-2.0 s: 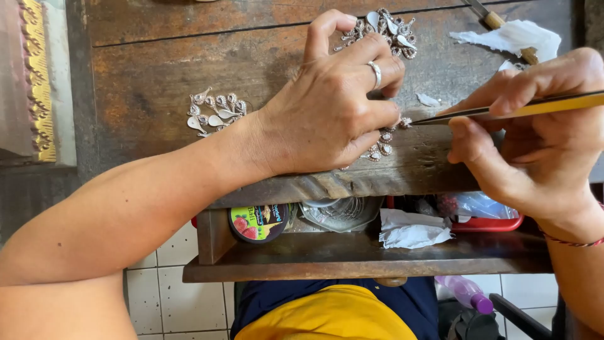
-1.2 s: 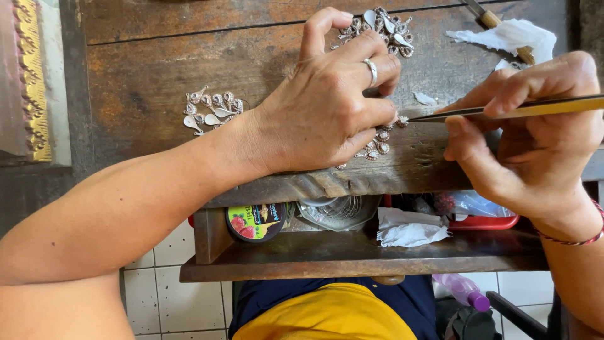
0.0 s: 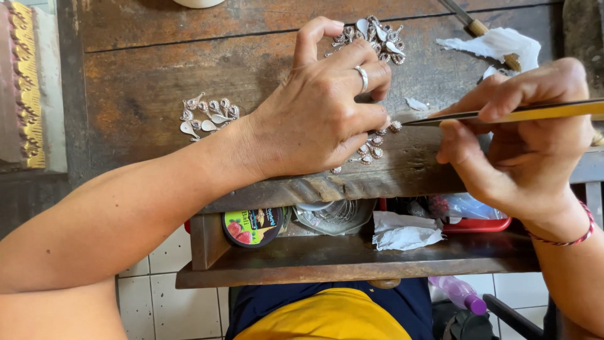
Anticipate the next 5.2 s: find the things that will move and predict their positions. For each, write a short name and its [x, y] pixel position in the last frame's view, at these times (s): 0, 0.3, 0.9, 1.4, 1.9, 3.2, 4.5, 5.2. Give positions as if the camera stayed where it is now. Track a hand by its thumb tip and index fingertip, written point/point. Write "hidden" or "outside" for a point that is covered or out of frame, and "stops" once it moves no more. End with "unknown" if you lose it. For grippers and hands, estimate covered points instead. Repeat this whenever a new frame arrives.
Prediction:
long metal tweezers: [514, 114] [520, 120] [513, 117] [511, 117] [501, 151] [504, 96] [569, 74] [586, 31]
large torn white tissue: [500, 44] [500, 44] [500, 44] [500, 44] [500, 44] [500, 44] [500, 44] [498, 57]
left hand: [366, 111]/[363, 124] [364, 114]/[366, 126] [371, 98]/[357, 124] [372, 98]/[360, 124] [372, 101]/[357, 124] [311, 32]/[353, 13] [396, 100]/[388, 61] [458, 73]/[459, 55]
right hand: [445, 119]/[505, 109] [437, 126]/[481, 116] [442, 124]/[492, 115] [445, 120]/[497, 110] [425, 143]/[444, 163] [468, 106]/[503, 81] [483, 79]/[528, 60] [524, 38]/[561, 24]

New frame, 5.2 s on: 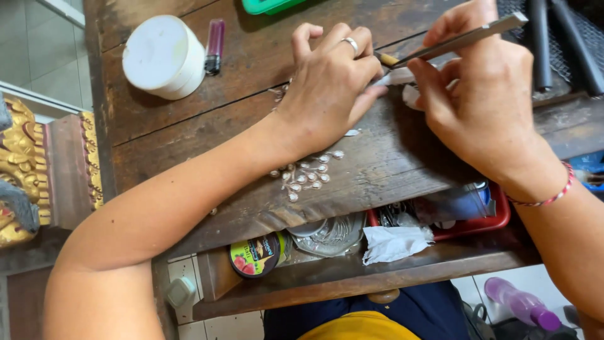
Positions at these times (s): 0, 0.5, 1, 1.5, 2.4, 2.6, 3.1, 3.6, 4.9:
long metal tweezers: [458, 42] [461, 71] [381, 96] [425, 79] [412, 105] [414, 94] [410, 90] [414, 95] [402, 115]
large torn white tissue: [401, 77] [400, 69] [408, 78] [414, 84] [379, 84] stops
small square white tissue scrap: hidden hidden hidden [301, 110] hidden hidden [328, 139] [328, 139] [323, 139]
left hand: [382, 94]/[375, 81] [372, 72]/[370, 76] [384, 81]/[378, 88] [303, 106]/[308, 98] [316, 117]/[321, 107] [317, 119]/[317, 115] [330, 123]/[339, 114] [315, 128]/[303, 125] [305, 147]/[301, 143]
right hand: [416, 58]/[434, 43] [424, 57]/[412, 57] [395, 85]/[397, 81] [423, 82]/[414, 70] [382, 96]/[371, 91] [386, 90]/[378, 71] [388, 102]/[414, 80] [390, 103]/[414, 86] [374, 123]/[398, 111]

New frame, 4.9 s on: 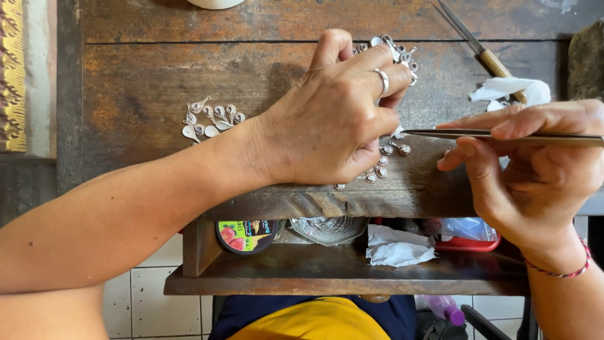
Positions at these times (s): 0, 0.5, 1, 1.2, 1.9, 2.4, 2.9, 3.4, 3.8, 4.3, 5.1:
long metal tweezers: [514, 137] [510, 140] [503, 160] [514, 138] [504, 155] [501, 144] [603, 93] [603, 97] outside [562, 123] [534, 122]
large torn white tissue: [514, 91] [514, 91] [514, 91] [514, 91] [514, 91] [514, 91] [514, 91] [524, 118] [520, 106] [514, 112] [502, 129]
left hand: [368, 133]/[367, 129] [382, 148]/[369, 130] [380, 143]/[363, 130] [379, 138]/[364, 131] [381, 143]/[368, 128] [381, 144]/[366, 128] [385, 153]/[368, 150] [409, 120]/[403, 120] [423, 139]/[423, 113] [424, 135]/[474, 78] [471, 81]/[485, 114]
right hand: [467, 133]/[515, 132] [468, 139]/[514, 142] [448, 146]/[475, 166] [470, 138]/[512, 137] [451, 144]/[482, 165] [458, 143]/[501, 144] [574, 90]/[544, 115] [535, 101]/[559, 100] [526, 111]/[568, 102] [539, 118]/[538, 107] [543, 120]/[534, 125]

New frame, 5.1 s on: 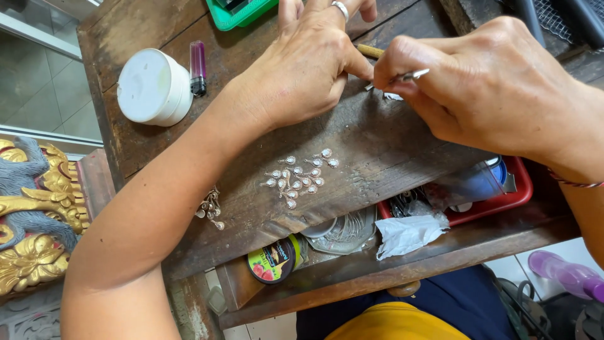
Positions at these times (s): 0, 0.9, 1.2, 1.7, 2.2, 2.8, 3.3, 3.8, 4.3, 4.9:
long metal tweezers: [400, 78] outside [439, 16] [386, 98] [431, 49] [412, 62] [413, 62] [452, 17] [379, 93] [386, 85]
large torn white tissue: [391, 93] [387, 96] [376, 91] stops
tiny white tissue scrap: hidden [362, 44] [344, 74] [333, 127] stops
narrow white tissue strip: hidden hidden [355, 90] [355, 90] [361, 89] [362, 87] [354, 92] [320, 106] [309, 137] [309, 137]
left hand: [348, 70]/[381, 86] [388, 75]/[400, 54] [328, 92]/[338, 40] [324, 124]/[304, 99] [347, 90]/[341, 98] [355, 96]/[343, 95] [350, 95]/[342, 98] [316, 106]/[311, 109] [278, 138]/[270, 128] [253, 161]/[265, 127]
right hand: [410, 72]/[398, 82] [444, 5]/outside [417, 31]/[445, 3] [355, 118]/[364, 102] [395, 64]/[410, 56] [389, 74]/[386, 57] [385, 73]/[395, 62] [419, 43]/[422, 28] [362, 102]/[381, 81] [368, 92]/[379, 81]

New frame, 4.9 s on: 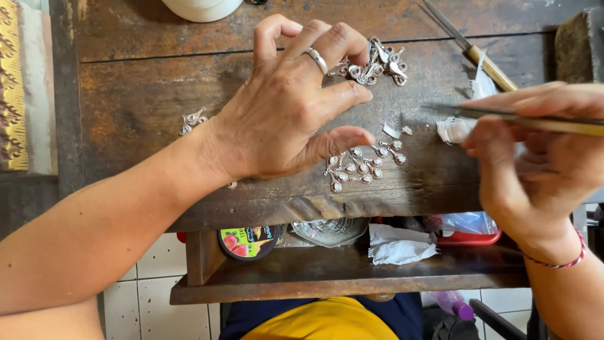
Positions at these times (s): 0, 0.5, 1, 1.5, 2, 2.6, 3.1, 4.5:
long metal tweezers: [524, 118] [502, 138] [503, 146] [502, 159] [502, 155] [510, 151] [504, 173] [505, 141]
narrow white tissue strip: [391, 131] [389, 132] [395, 143] stops
left hand: [372, 143]/[361, 99] [384, 179]/[372, 127] [389, 201]/[375, 144] [393, 198]/[378, 146] [391, 198]/[380, 143] [389, 196]/[379, 144] stops
right hand: [489, 113]/[521, 110] [456, 138]/[494, 130] [462, 147]/[499, 145] [454, 155]/[492, 146] [452, 152]/[484, 154] [462, 147]/[506, 141] [439, 163]/[472, 163] [453, 138]/[492, 138]

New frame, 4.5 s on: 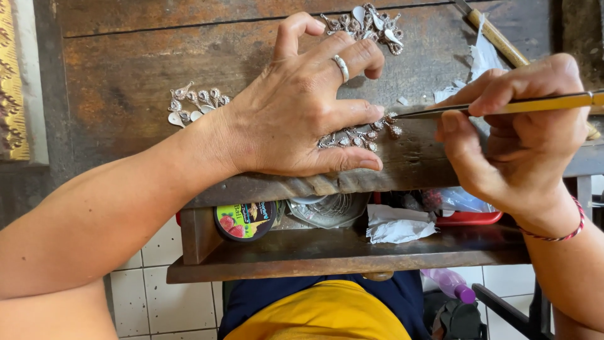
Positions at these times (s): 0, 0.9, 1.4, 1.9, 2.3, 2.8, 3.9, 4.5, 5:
long metal tweezers: [505, 107] [513, 129] [519, 89] [507, 103] [503, 112] [494, 113] [485, 123] [490, 132] [465, 149]
tiny white tissue scrap: [402, 101] [402, 101] [402, 101] [394, 114] [392, 114] [378, 113] [370, 119] hidden hidden
left hand: [384, 165]/[376, 117] [385, 165]/[375, 119] [376, 110]/[370, 69] [328, 49]/[308, 46] [347, 106]/[326, 91] [365, 151]/[362, 117] [365, 151]/[342, 122] stops
right hand: [451, 108]/[491, 104] [444, 128]/[472, 125] [470, 87]/[507, 83] [473, 102]/[510, 99] [465, 108]/[500, 122] [450, 111]/[496, 110] [424, 125]/[464, 120] [422, 128]/[460, 123] [412, 139]/[433, 138]

